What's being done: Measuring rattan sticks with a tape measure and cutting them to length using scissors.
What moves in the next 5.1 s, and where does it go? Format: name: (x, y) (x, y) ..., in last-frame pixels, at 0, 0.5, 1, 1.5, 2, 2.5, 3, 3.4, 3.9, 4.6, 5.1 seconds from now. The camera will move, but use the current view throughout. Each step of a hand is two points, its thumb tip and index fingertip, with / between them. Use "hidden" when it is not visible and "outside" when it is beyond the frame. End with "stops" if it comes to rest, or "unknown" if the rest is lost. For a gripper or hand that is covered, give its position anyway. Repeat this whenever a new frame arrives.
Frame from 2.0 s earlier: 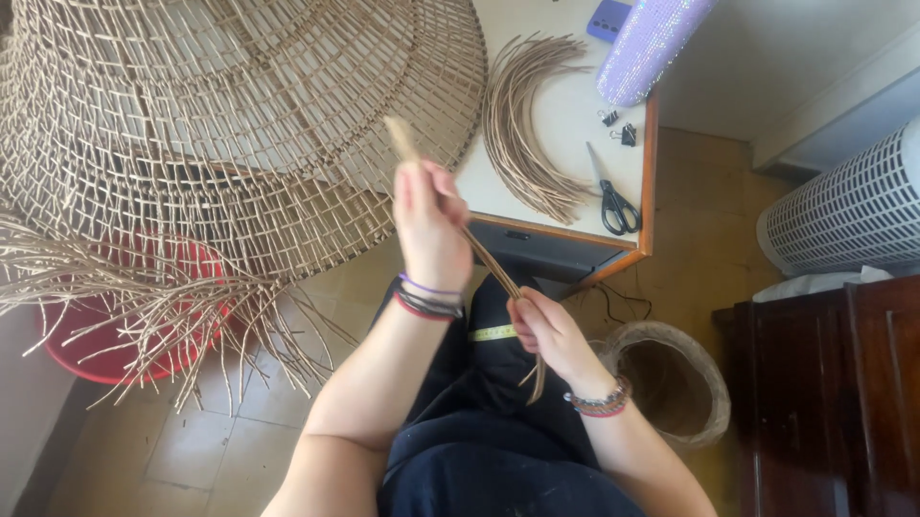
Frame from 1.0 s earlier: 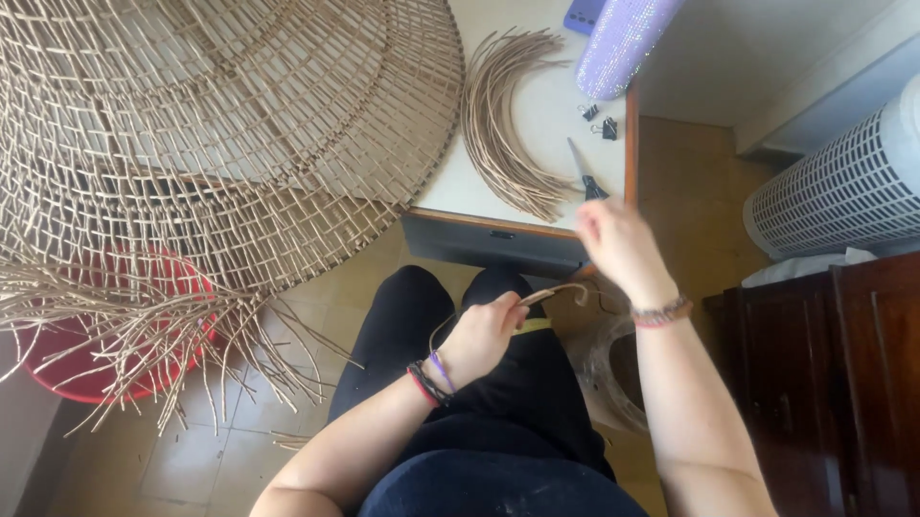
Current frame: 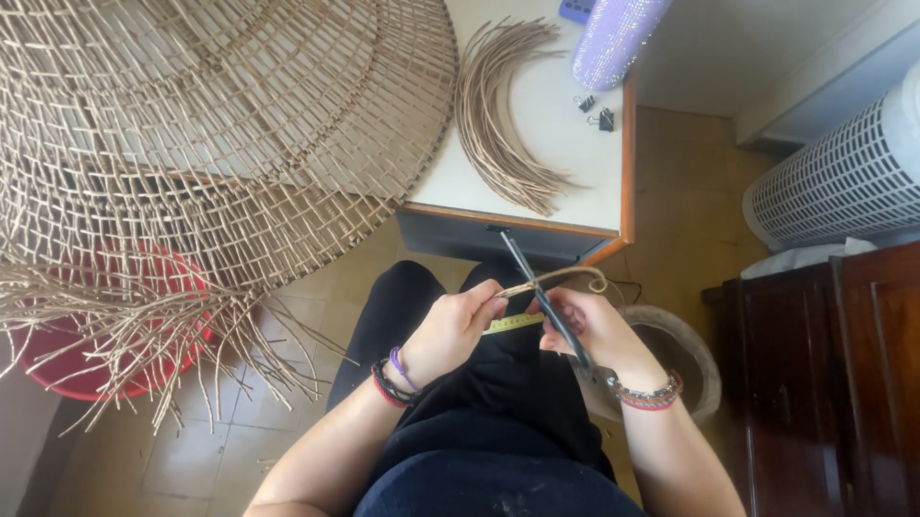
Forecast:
black-handled scissors: (546, 302) (541, 317) (587, 178) (586, 183) (586, 183) (586, 183) (586, 183) (584, 175) (573, 316) (556, 306) (575, 257)
small bundle of rattan sticks: (460, 319) (455, 354) (449, 342) (459, 329) (483, 326) (408, 239) (474, 341) (460, 312) (441, 318) (445, 337) (452, 341)
left hand: (505, 301)/(502, 315) (504, 328)/(490, 353) (505, 303)/(503, 326) (453, 244)/(474, 268) (469, 243)/(488, 257) (274, 168)/(302, 164) (537, 331)/(533, 305) (512, 285)/(512, 301) (482, 274)/(489, 300) (504, 307)/(501, 335) (508, 306)/(507, 327)
right hand: (533, 343)/(532, 314) (538, 355)/(528, 346) (595, 203)/(603, 190) (525, 297)/(515, 308) (482, 289)/(471, 286) (537, 310)/(539, 335) (536, 314)/(542, 331) (590, 204)/(610, 195) (576, 370)/(567, 335) (542, 348)/(546, 329) (557, 291)/(560, 276)

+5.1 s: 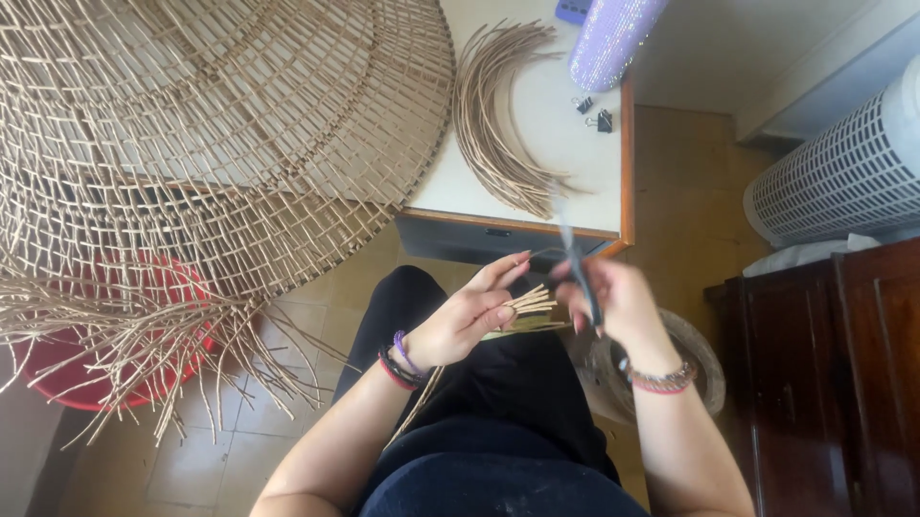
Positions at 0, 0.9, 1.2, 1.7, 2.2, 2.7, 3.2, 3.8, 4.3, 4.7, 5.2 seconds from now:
black-handled scissors: (575, 263) (589, 183) (589, 183) (589, 183) (589, 183) (586, 175) (574, 319) (544, 322) (590, 186) stops
small bundle of rattan sticks: (453, 348) (484, 320) (491, 321) (420, 239) (452, 355) (462, 324) (441, 326) (452, 357) (456, 344) (452, 339) (476, 325)
left hand: (509, 312)/(508, 333) (474, 250)/(493, 256) (481, 256)/(504, 267) (304, 169)/(338, 167) (551, 329)/(534, 264) (512, 290)/(511, 302) (484, 282)/(490, 303) (509, 323)/(498, 345) (510, 307)/(534, 302) (479, 280)/(493, 309) (470, 254)/(489, 265)
right hand: (558, 295)/(560, 280) (502, 292)/(499, 306) (495, 292)/(495, 308) (526, 306)/(522, 331) (545, 344)/(550, 345) (591, 204)/(610, 190) (595, 348)/(575, 323) (533, 354)/(526, 338) (593, 208)/(606, 195) (512, 306)/(504, 307) (489, 308)/(491, 312)

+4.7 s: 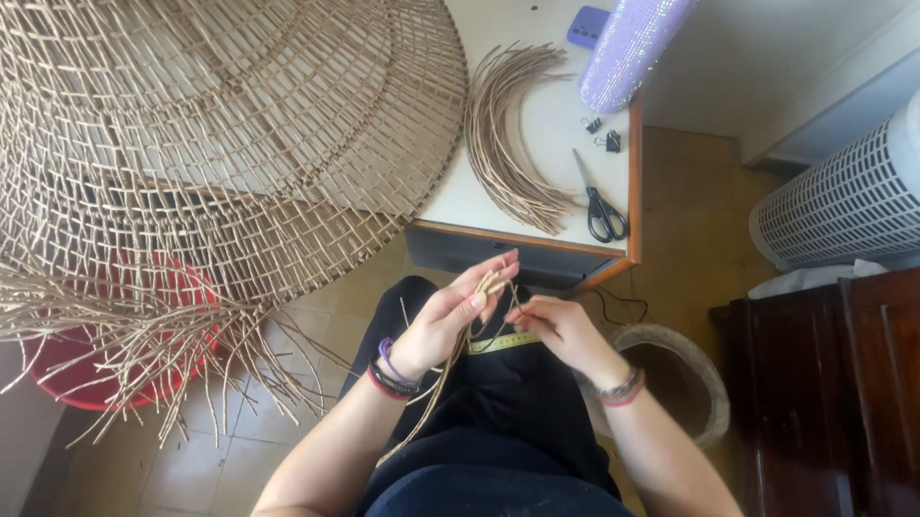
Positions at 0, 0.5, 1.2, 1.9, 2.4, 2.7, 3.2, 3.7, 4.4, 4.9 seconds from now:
black-handled scissors: (598, 204) (598, 204) (598, 204) (598, 204) (592, 200) (640, 172) (584, 330) (567, 349) (593, 203) (593, 203)
small bundle of rattan sticks: (457, 352) (480, 339) (471, 276) (463, 366) (469, 330) (452, 333) (459, 344) (467, 375) (450, 351) (488, 340)
left hand: (485, 295)/(498, 324) (477, 268)/(495, 280) (404, 184)/(433, 197) (541, 359)/(549, 295) (516, 306)/(515, 319) (500, 298)/(503, 314) (516, 323)/(514, 335) (512, 344)/(499, 366) (489, 300)/(488, 331) (485, 271)/(505, 280)
right hand: (516, 321)/(508, 321) (493, 322)/(496, 326) (492, 304)/(498, 329) (543, 366)/(546, 366) (597, 227)/(611, 214) (633, 207)/(655, 176) (569, 372)/(559, 345) (564, 379)/(547, 372) (549, 242)/(547, 233) (495, 309)/(493, 326)

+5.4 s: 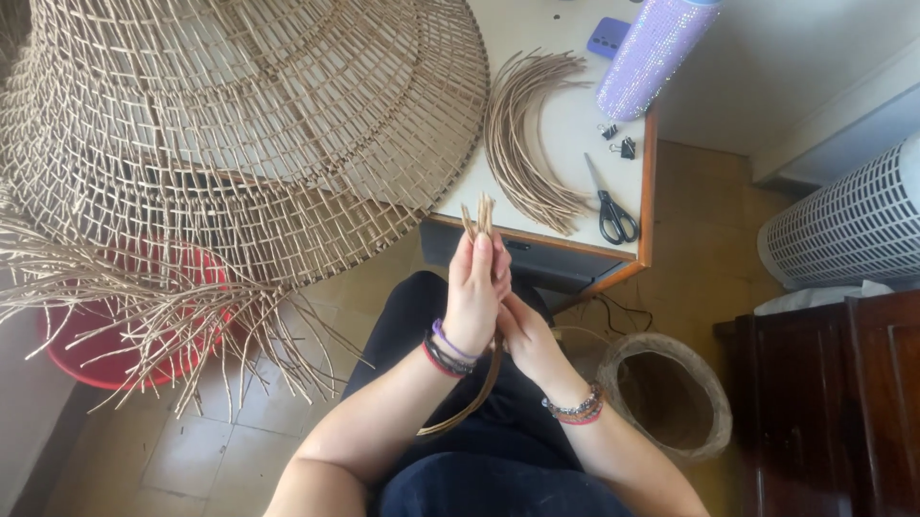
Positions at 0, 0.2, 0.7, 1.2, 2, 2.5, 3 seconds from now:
black-handled scissors: (608, 207) (608, 207) (608, 207) (608, 207) (592, 329) (577, 329) (617, 207)
small bundle of rattan sticks: (496, 330) (473, 269) (465, 314) (482, 335) (473, 331) (483, 348) (481, 335)
left hand: (480, 233)/(498, 250) (396, 177)/(429, 188) (425, 225)/(394, 186) (544, 313)/(534, 309) (525, 308)/(528, 310) (529, 328)/(520, 349) (522, 297)/(516, 323)
right hand: (492, 300)/(484, 309) (504, 313)/(502, 331) (563, 365)/(565, 381) (595, 233)/(600, 222) (581, 365)/(572, 349) (573, 360)/(558, 357) (611, 232)/(632, 217)

